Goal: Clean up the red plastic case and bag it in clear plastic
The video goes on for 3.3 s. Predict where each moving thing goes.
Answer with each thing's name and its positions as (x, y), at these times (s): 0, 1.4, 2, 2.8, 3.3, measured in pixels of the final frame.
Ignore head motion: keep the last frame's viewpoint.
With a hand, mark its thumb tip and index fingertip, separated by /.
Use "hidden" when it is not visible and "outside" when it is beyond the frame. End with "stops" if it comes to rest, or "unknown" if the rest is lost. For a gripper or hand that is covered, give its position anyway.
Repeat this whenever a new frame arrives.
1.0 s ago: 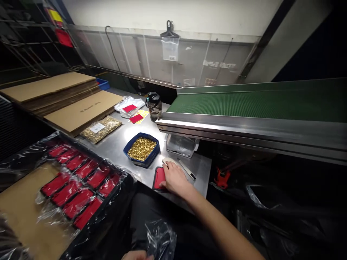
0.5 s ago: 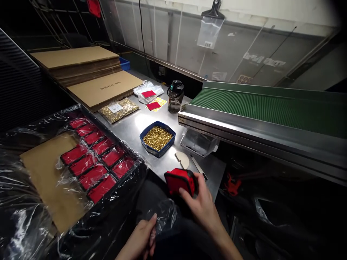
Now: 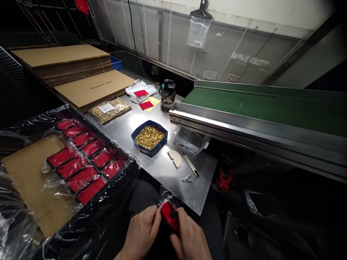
red plastic case with black trim: (170, 216) (170, 220) (173, 229) (177, 244) (187, 244)
clear plastic bag: (167, 199) (169, 225) (174, 237) (179, 251) (188, 252)
left hand: (158, 210)/(157, 224) (169, 209)/(161, 198) (172, 223)/(169, 206) (173, 223)/(171, 214) (182, 235)/(181, 222)
right hand: (179, 238)/(172, 213) (185, 241)/(185, 241) (187, 252)/(190, 251) outside/(192, 259) (207, 255)/(203, 246)

